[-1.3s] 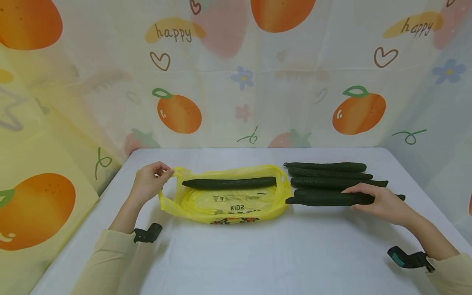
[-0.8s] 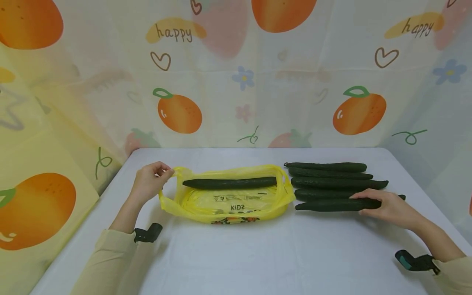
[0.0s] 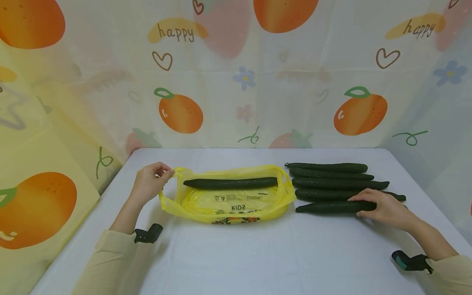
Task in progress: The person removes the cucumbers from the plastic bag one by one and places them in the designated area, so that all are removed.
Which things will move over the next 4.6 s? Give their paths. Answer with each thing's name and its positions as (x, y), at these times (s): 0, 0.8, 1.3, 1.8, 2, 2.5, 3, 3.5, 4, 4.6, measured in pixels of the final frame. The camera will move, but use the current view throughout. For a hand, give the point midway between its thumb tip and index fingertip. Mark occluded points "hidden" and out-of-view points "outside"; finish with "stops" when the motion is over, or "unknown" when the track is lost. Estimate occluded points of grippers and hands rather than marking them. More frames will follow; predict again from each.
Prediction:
right hand: (347, 208) (346, 207) (343, 199) (327, 191) (318, 188) (292, 181) (263, 173) (241, 174) (226, 179) (224, 180)

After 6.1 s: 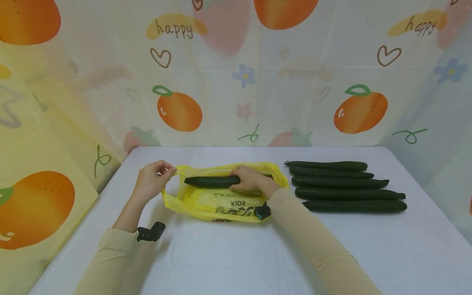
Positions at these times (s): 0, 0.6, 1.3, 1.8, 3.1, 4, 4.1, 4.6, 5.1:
dark green cucumber: (232, 182) (231, 180) (227, 183) (221, 182) (239, 177) (294, 175) (300, 176) (320, 185) (334, 197)
right hand: (225, 182) (224, 180) (224, 183) (218, 181) (240, 177) (290, 176) (295, 177) (315, 184) (326, 198)

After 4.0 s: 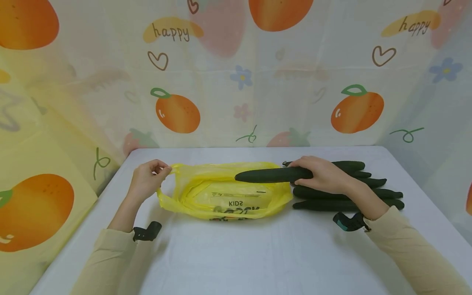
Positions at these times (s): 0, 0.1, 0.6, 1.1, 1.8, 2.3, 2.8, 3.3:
dark green cucumber: (291, 175) (297, 176) (317, 185) (331, 197) (346, 213) (356, 215) stops
right hand: (287, 176) (292, 177) (312, 184) (323, 198) (335, 214) (343, 217) stops

